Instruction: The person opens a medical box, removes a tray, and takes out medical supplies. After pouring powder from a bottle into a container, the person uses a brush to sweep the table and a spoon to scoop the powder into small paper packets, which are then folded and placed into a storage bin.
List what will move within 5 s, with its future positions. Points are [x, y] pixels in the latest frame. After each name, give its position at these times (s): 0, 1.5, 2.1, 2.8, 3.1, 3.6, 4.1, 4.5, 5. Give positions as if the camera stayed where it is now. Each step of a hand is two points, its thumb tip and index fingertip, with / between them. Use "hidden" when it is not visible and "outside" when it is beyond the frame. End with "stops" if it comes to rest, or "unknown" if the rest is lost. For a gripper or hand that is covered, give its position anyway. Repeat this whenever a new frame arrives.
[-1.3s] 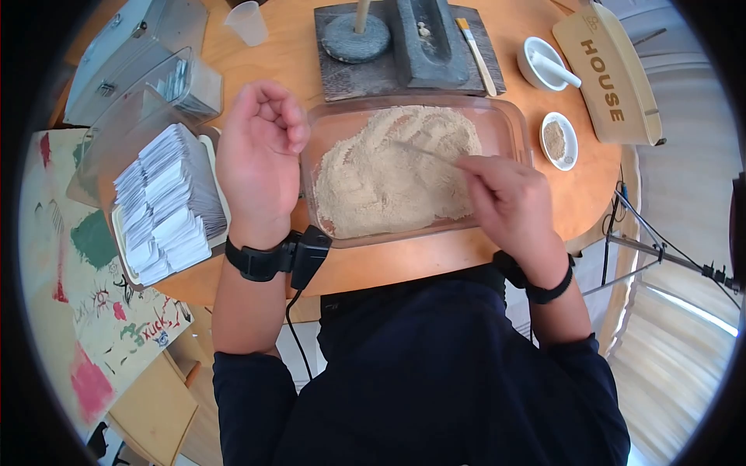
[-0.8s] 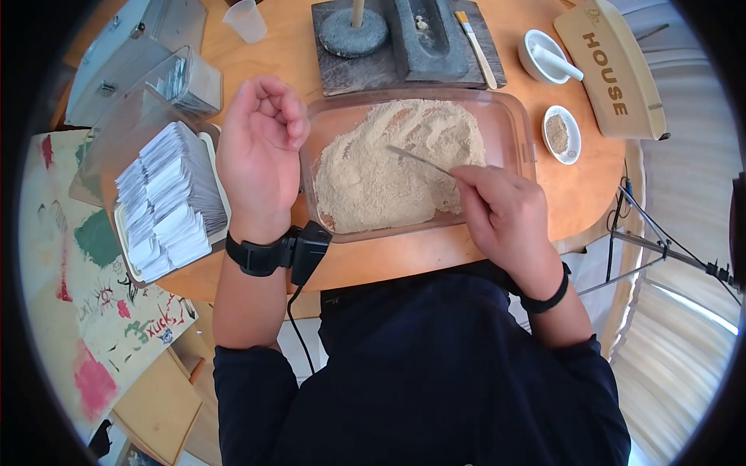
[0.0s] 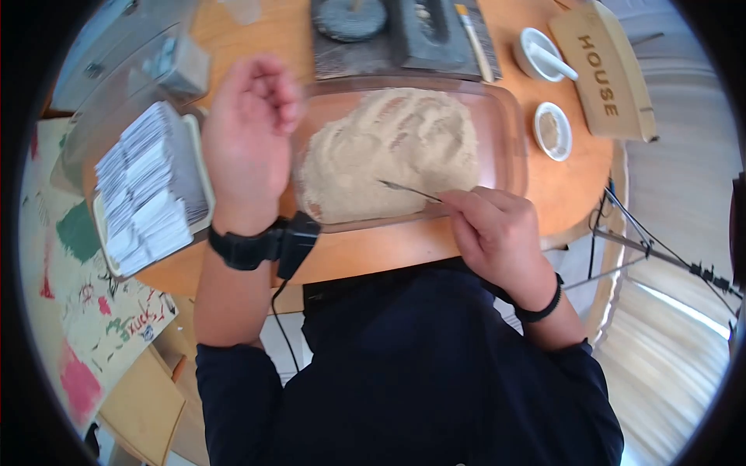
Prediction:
thin metal spoon: [420, 193] [488, 167] [486, 130] [460, 148] [458, 145] [459, 141] [455, 145] [494, 125] [489, 35]
right hand: [463, 207]/[457, 197] [501, 181]/[500, 176] [509, 155]/[505, 148] [492, 171]/[488, 165] [488, 168]/[484, 161] [489, 163]/[485, 158] [483, 161]/[476, 157] [527, 143]/[518, 141] [521, 56]/[515, 53]

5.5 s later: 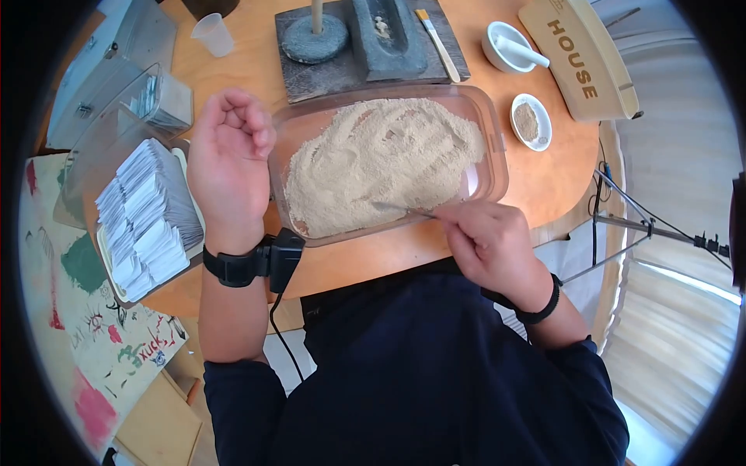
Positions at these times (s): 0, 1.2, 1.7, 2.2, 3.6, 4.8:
thin metal spoon: [415, 211] [476, 146] [452, 162] [450, 189] [341, 198] [367, 148]
right hand: [454, 225]/[444, 216] [494, 173]/[491, 168] [480, 185]/[475, 182] [487, 209]/[480, 200] [386, 215]/[375, 205] [403, 169]/[396, 165]

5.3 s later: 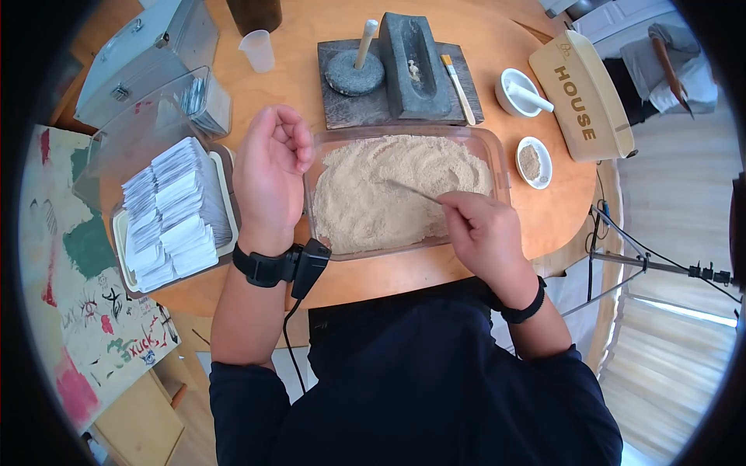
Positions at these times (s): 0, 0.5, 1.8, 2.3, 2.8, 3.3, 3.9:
thin metal spoon: [422, 195] [414, 237] [469, 223] [472, 209] [502, 191] [488, 194] [500, 168]
right hand: [450, 210]/[443, 205] [454, 245]/[447, 239] [499, 225]/[493, 220] [503, 212]/[496, 205] [526, 212]/[524, 206] [508, 206]/[504, 200] [516, 184]/[513, 181]

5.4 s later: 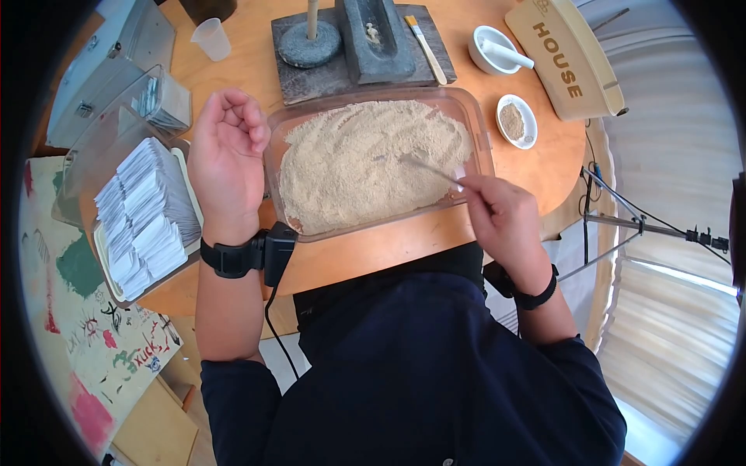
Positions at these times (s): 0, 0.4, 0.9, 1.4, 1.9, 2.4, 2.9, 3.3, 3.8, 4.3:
thin metal spoon: [442, 175] [436, 184] [450, 182] [403, 151] [367, 173] [354, 161] [367, 177] [346, 171] [370, 145] [382, 134]
right hand: [469, 191]/[466, 183] [465, 199]/[460, 191] [479, 201]/[477, 193] [432, 166]/[426, 161] [403, 178]/[398, 174] [386, 173]/[378, 167] [410, 177]/[400, 172] [386, 172]/[376, 167] [406, 155]/[399, 150] [413, 146]/[410, 141]

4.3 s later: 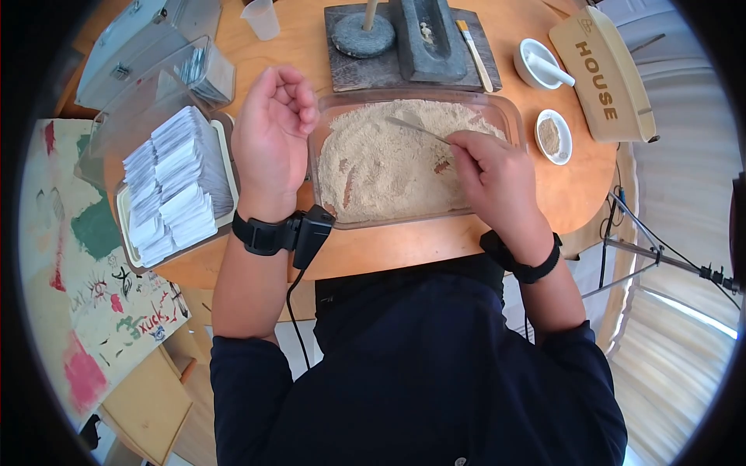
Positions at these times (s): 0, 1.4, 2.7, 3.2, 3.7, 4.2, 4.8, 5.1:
thin metal spoon: [429, 133] [419, 119] [443, 209] [487, 194] [504, 185] [519, 190] [514, 182] [515, 185]
right hand: [458, 148]/[456, 143] [445, 136]/[440, 131] [481, 216]/[475, 210] [514, 203]/[511, 195] [532, 204]/[529, 196] [540, 211]/[542, 209] [539, 195]/[540, 191] [536, 198]/[543, 190]

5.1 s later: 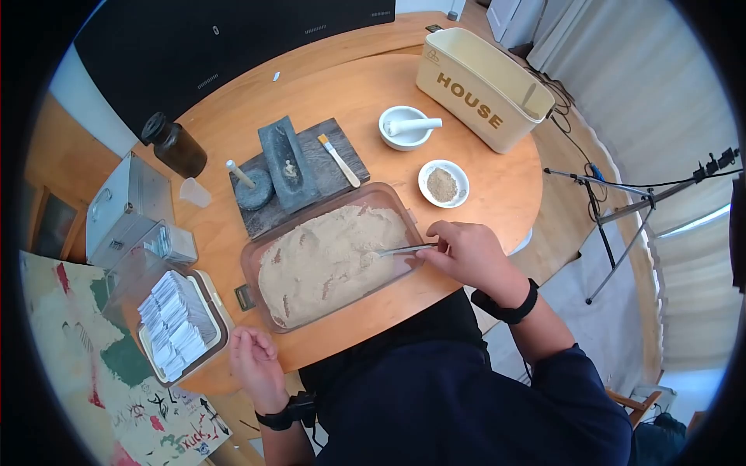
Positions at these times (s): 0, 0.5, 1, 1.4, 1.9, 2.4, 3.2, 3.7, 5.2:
cream HOUSE storage bin: [481, 90] [481, 90] [493, 91] [489, 89] [392, 37] [289, 82] [279, 93] stops
clear-lidded tray of paper packets: [182, 325] [182, 325] [182, 325] [182, 325] [182, 325] [182, 325] [182, 325] [182, 325] [228, 353]
left hand: [241, 331]/[251, 333] [251, 339]/[260, 341] [258, 340]/[266, 342] [259, 342]/[267, 344] [264, 343]/[270, 344] [266, 344]/[271, 345] [273, 338]/[278, 336] [152, 372]/[148, 367] [185, 391]/[174, 379]
right hand: [425, 252]/[435, 241] [539, 108]/[542, 127] [537, 124]/[527, 119] [535, 126]/[526, 116] [459, 43]/[450, 41] [353, 54]/[354, 61] [380, 45]/[386, 55] [335, 299]/[327, 292] [272, 309]/[265, 286]

